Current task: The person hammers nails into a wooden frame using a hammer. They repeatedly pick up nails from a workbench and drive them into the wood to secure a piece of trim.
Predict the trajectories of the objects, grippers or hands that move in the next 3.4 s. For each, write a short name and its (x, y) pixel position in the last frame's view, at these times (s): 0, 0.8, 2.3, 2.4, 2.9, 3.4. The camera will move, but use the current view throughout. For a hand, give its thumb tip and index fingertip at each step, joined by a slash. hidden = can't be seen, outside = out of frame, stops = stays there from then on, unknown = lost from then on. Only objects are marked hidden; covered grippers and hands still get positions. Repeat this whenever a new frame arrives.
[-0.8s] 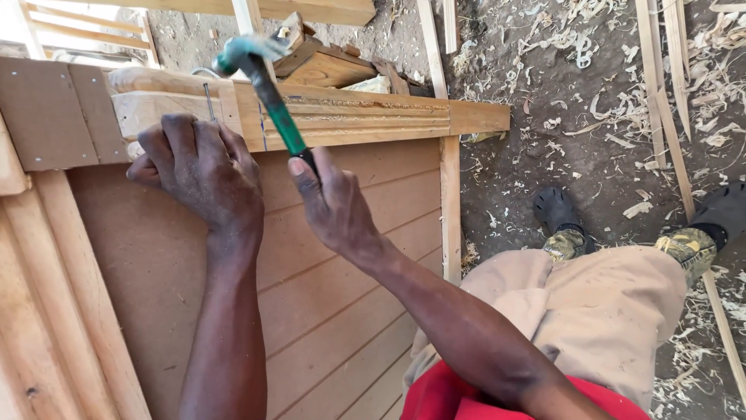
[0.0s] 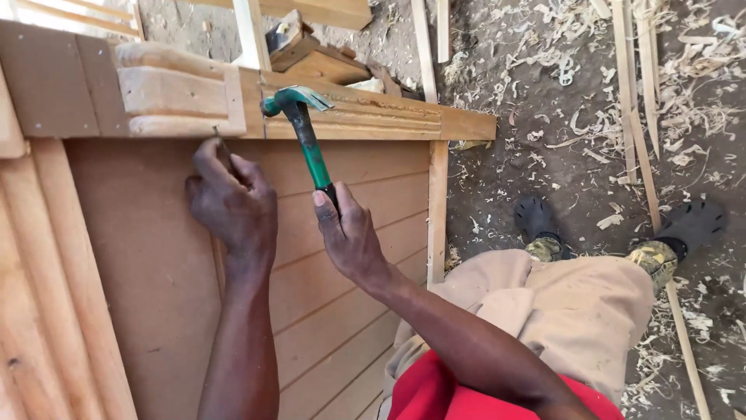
green-handled claw hammer: (308, 142) (281, 151) outside outside hidden hidden
left hand: (232, 161)/(222, 148) (224, 161)/(221, 140) (585, 322)/(591, 323) (663, 334)/(669, 345) outside unknown
right hand: (321, 194)/(324, 217) (298, 205)/(303, 223) outside outside unknown

